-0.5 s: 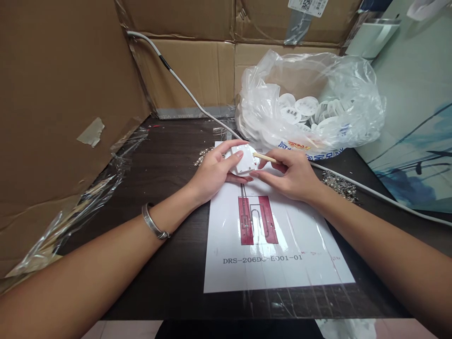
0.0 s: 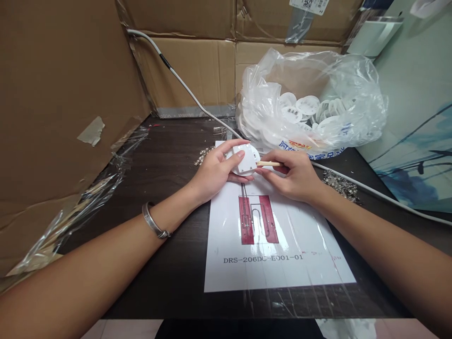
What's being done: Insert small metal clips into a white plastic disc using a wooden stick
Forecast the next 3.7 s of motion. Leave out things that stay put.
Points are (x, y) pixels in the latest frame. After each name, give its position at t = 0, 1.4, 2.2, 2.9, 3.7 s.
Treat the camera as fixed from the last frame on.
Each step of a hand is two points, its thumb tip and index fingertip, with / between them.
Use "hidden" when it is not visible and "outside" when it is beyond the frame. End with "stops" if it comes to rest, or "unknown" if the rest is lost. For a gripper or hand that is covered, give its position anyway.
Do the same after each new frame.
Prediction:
white plastic disc: (244, 159) (249, 160) (249, 163) (250, 152) (247, 156)
thin wooden stick: (270, 164) (286, 151) (290, 151) (297, 157) (288, 157)
left hand: (246, 154)/(249, 144) (261, 173)/(253, 142) (260, 173)/(254, 145) (264, 168)/(249, 142) (268, 170)/(245, 153)
right hand: (258, 170)/(259, 171) (260, 159)/(266, 163) (260, 161)/(269, 166) (266, 158)/(265, 153) (261, 161)/(259, 155)

